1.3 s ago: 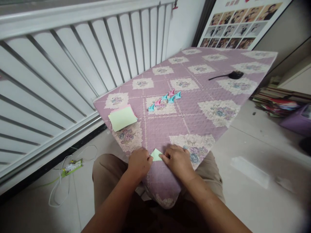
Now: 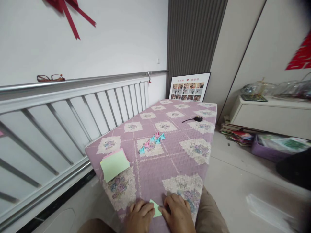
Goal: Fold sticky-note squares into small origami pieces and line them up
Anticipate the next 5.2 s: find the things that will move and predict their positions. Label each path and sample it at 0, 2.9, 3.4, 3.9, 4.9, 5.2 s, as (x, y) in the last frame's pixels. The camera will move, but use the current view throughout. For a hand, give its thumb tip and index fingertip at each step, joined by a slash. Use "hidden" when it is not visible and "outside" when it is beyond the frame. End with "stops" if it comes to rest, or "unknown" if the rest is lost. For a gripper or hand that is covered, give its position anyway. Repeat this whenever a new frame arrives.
folded green sticky note: (155, 208) (150, 209) (152, 206) (150, 211) (145, 206) (143, 213)
right hand: (163, 207)/(165, 207) (150, 198)/(148, 183) (156, 216)/(154, 217) (159, 218)/(152, 211) (149, 200)/(150, 210) (146, 207)/(150, 216)

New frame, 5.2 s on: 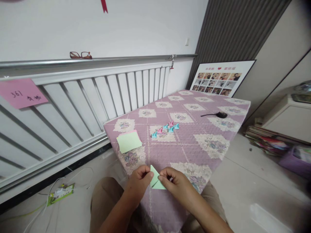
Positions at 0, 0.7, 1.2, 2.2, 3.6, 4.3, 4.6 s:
folded green sticky note: (155, 179) (158, 177) (160, 184) (159, 187) (159, 176) (155, 174) (154, 189)
left hand: (154, 173)/(152, 178) (156, 175)/(152, 182) (153, 185)/(152, 185) (153, 178)/(152, 166) (160, 182)/(159, 179) (156, 185)/(156, 173) (157, 206)/(158, 193)
right hand: (159, 176)/(162, 183) (163, 169)/(164, 175) (160, 177)/(160, 179) (162, 189)/(162, 190) (165, 176)/(166, 182) (157, 174)/(166, 178) (157, 186)/(163, 187)

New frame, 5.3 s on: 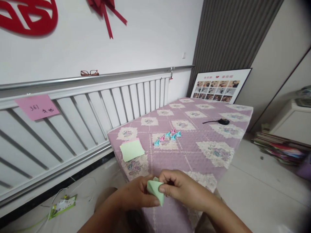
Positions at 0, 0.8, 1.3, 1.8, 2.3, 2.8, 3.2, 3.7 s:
folded green sticky note: (156, 191) (152, 172) (151, 174) (153, 177) (155, 175) (157, 174) (158, 174) (161, 177)
left hand: (162, 205)/(159, 196) (155, 177)/(155, 174) (154, 181)/(153, 177) (155, 183)/(156, 178) (154, 182)/(154, 190) (157, 180)/(155, 187) (160, 180)/(160, 182) (162, 183)/(159, 191)
right hand: (159, 188)/(164, 190) (156, 174)/(159, 181) (156, 174)/(160, 176) (154, 166)/(157, 173) (157, 163)/(161, 172) (160, 163)/(162, 172) (161, 163)/(164, 172) (164, 165)/(163, 169)

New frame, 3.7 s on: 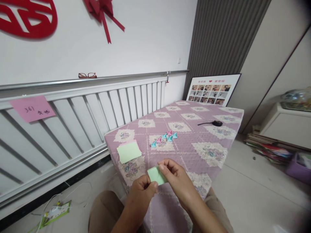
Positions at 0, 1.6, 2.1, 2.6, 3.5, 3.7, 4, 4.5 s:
folded green sticky note: (156, 176) (134, 161) (133, 160) (144, 167) (147, 176) (148, 176) (153, 182) (155, 184)
left hand: (157, 182)/(155, 190) (135, 165)/(133, 173) (135, 164)/(133, 171) (144, 172)/(142, 180) (149, 178)/(150, 179) (151, 180)/(152, 181) (153, 186)/(153, 189) (151, 191)/(148, 193)

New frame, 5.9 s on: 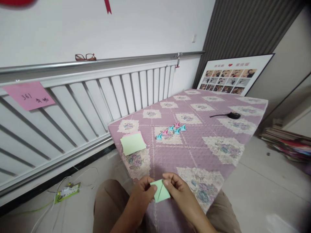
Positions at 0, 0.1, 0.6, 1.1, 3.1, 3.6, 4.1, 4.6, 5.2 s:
left hand: (157, 186)/(156, 188) (157, 185)/(155, 187) (157, 191)/(156, 187) (160, 194)/(162, 192) (154, 189)/(155, 192) (154, 195)/(155, 194) (155, 202)/(160, 194) (155, 207)/(158, 195) (154, 207)/(158, 195)
right hand: (163, 179)/(163, 180) (164, 182)/(165, 183) (165, 186)/(170, 190) (167, 188)/(170, 193) (163, 190)/(165, 197) (164, 194)/(166, 199) (165, 198)/(164, 196) (164, 204)/(158, 196) (167, 193)/(166, 197)

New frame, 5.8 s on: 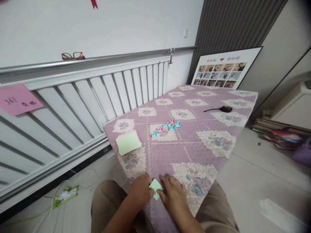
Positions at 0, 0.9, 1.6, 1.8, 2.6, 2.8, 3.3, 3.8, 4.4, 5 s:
left hand: (151, 191)/(151, 186) (153, 195)/(153, 196) (151, 190)/(151, 195) (151, 189)/(151, 193) (152, 188)/(151, 190) (152, 188)/(150, 189) (159, 195)/(159, 196) (151, 199)/(156, 194) (149, 200)/(154, 193) (153, 191)/(153, 189)
right hand: (162, 188)/(160, 177) (159, 193)/(162, 197) (163, 193)/(165, 198) (163, 191)/(165, 196) (163, 188)/(166, 195) (163, 188)/(166, 195) (164, 189)/(166, 194) (162, 203)/(159, 194) (161, 204)/(159, 194) (165, 194)/(165, 197)

